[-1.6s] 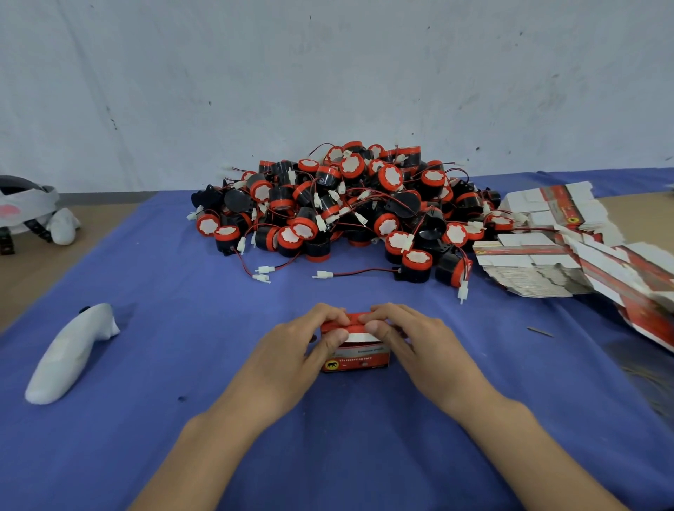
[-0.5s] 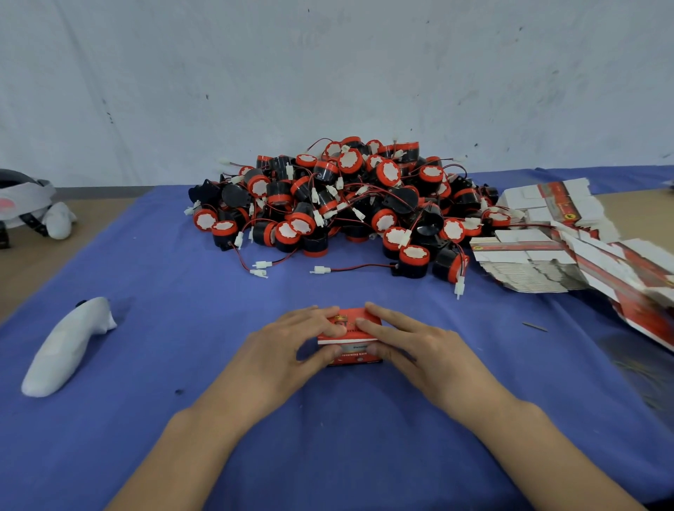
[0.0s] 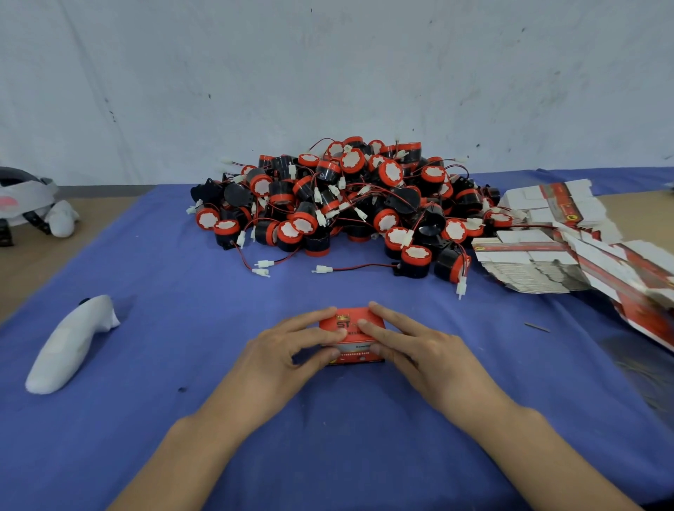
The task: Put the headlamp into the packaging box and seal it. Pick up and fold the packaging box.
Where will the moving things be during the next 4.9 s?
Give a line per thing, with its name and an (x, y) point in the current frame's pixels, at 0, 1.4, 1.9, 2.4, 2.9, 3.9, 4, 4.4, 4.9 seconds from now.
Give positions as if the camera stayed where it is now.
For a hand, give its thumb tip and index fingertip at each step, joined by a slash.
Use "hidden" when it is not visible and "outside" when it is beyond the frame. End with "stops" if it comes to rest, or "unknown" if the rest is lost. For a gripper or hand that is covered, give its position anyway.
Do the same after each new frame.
red packaging box: (352, 335) (388, 304) (443, 355) hidden hidden hidden hidden hidden hidden
left hand: (340, 354)/(351, 328) (358, 271)/(385, 292) (416, 318)/(444, 340) unknown
right hand: (374, 347)/(355, 322) (410, 273)/(390, 293) (475, 318)/(453, 343) outside (664, 346)/(628, 314) (455, 289)/(444, 276) (464, 287)/(455, 275) (492, 277)/(485, 262) (509, 273)/(503, 257)

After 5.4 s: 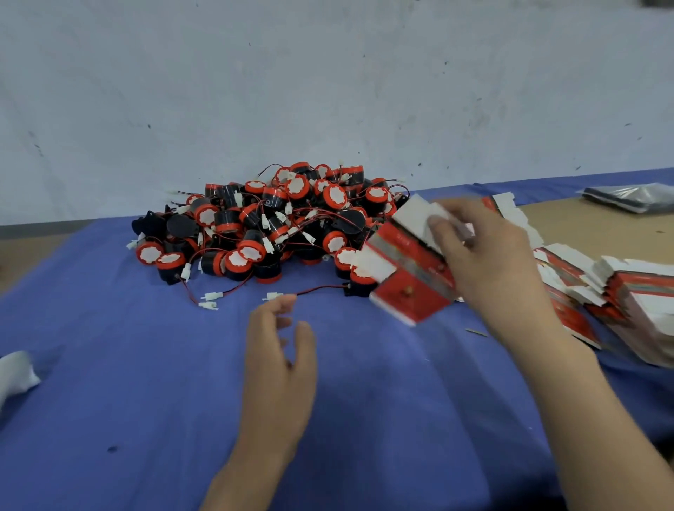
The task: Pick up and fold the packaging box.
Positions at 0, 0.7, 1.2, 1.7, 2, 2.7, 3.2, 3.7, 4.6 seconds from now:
red and white folding box: (413, 261) (353, 323) (340, 336) (305, 344) (307, 348) (337, 344) (339, 365) (333, 366) (345, 345)
left hand: (303, 315)/(300, 295) (341, 337)/(344, 301) (359, 346)/(358, 313) (266, 306)/(327, 284) (244, 311)/(332, 292) (301, 296)/(342, 285) (325, 345)/(331, 329) (319, 338)/(327, 321) (350, 336)/(355, 314)
right hand: (438, 215)/(428, 205) (340, 305)/(375, 257) (328, 325)/(359, 268) (305, 350)/(318, 271) (306, 343)/(302, 291) (344, 310)/(334, 326) (345, 340)/(318, 296) (336, 336)/(313, 331) (332, 335)/(332, 277)

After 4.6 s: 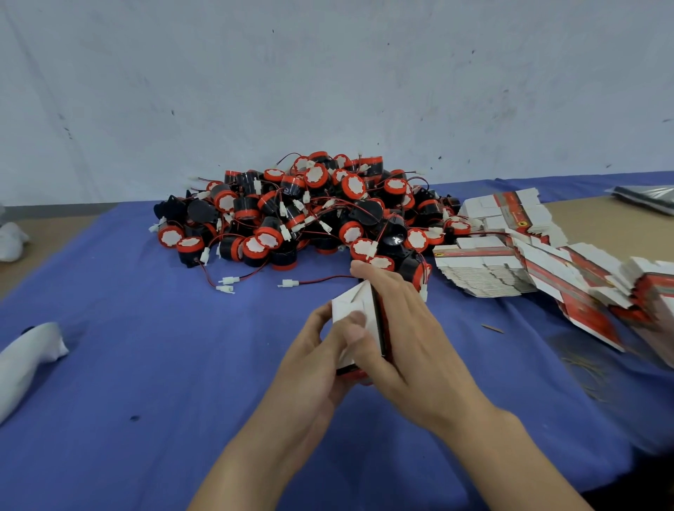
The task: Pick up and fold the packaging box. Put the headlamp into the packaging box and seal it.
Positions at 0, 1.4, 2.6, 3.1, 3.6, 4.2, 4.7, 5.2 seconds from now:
red and white folding box: (360, 332) (350, 334) (330, 324) (339, 321) (332, 323) (327, 328) stops
red and black headlamp: (415, 272) (415, 272) (415, 272) (415, 272) (411, 295) (357, 351) (341, 337) (370, 310)
red and black headlamp: hidden hidden hidden hidden (414, 263) (453, 306) stops
left hand: (366, 322)/(371, 302) (353, 320)/(364, 283) (356, 362)/(357, 353) (342, 320)/(346, 291) (330, 316)/(334, 284) (327, 294)/(348, 302) (272, 286)/(311, 306) (290, 289)/(318, 284)
right hand: (349, 319)/(350, 263) (332, 337)/(340, 276) (386, 336)/(365, 320) (418, 287)/(415, 267) (448, 229)/(445, 216) (327, 282)/(311, 234) (325, 359)/(322, 297) (337, 318)/(374, 279)

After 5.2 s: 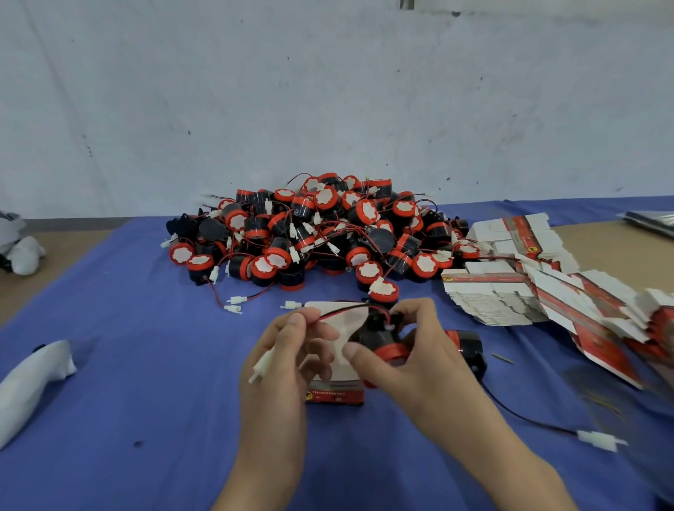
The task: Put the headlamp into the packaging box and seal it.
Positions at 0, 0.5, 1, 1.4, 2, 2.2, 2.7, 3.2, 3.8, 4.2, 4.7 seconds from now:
red and white folding box: (336, 365) (336, 365) (336, 365) (336, 365) (336, 365) (336, 365) (340, 363) (339, 360) (336, 358) (335, 357) (346, 351)
red and black headlamp: (379, 346) (396, 335) (396, 315) (381, 315) (369, 304) (335, 310) (344, 332) (327, 330) (339, 349) (335, 354) (348, 346)
left hand: (299, 320)/(327, 315) (315, 324)/(339, 310) (349, 327)/(356, 327) (344, 314)/(359, 305) (367, 315)/(352, 295) (325, 311)/(314, 299) (345, 335)/(330, 316) (324, 331)/(308, 313) (326, 336)/(319, 328) (321, 337)/(316, 323) (330, 362)/(332, 313)
right hand: (346, 353)/(384, 312) (365, 348)/(392, 311) (389, 290)/(398, 298) (398, 286)/(373, 294) (439, 263)/(392, 276) (408, 298)/(410, 267) (348, 377)/(357, 314) (339, 371)/(355, 323) (332, 380)/(354, 324) (335, 381)/(349, 330) (357, 335)/(358, 317)

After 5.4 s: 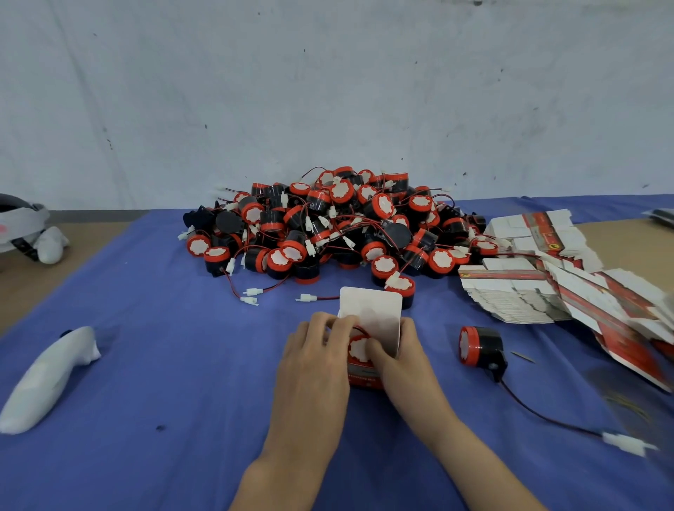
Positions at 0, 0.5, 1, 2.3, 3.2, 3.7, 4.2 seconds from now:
left hand: (345, 366)/(352, 331) (350, 375)/(364, 338) (337, 398)/(356, 344) (340, 359)/(359, 327) (357, 379)/(357, 344) (318, 331)/(329, 320) (340, 338)/(343, 321)
right hand: (370, 341)/(374, 330) (376, 330)/(368, 335) (369, 332)/(370, 328) (381, 349)/(367, 324) (385, 344)/(373, 332) (382, 304)/(375, 303) (389, 335)/(380, 324)

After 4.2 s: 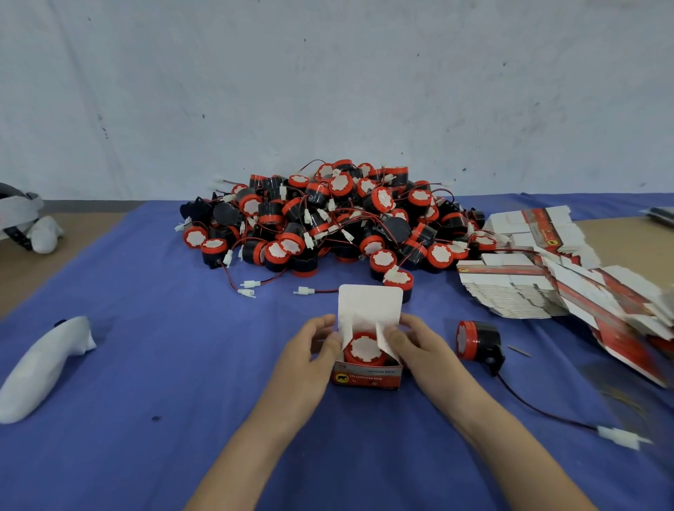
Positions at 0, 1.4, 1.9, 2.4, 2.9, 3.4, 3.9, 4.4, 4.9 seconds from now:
red and white folding box: (368, 353) (368, 361) (366, 365) (368, 362) (370, 367) (371, 365) (370, 365) (370, 366) (381, 350)
left hand: (338, 330)/(341, 314) (347, 335)/(355, 343) (372, 375)/(373, 344) (369, 364)/(376, 338) (369, 348)/(379, 336) (358, 363)/(367, 356) (361, 381)/(366, 366) (363, 379)/(370, 361) (350, 317)/(373, 324)
right hand: (387, 328)/(379, 317) (379, 349)/(373, 330) (378, 362)/(367, 355) (374, 373)/(373, 352) (385, 354)/(371, 346) (388, 372)/(376, 361) (386, 379)/(373, 359) (387, 379)/(377, 375) (395, 330)/(377, 331)

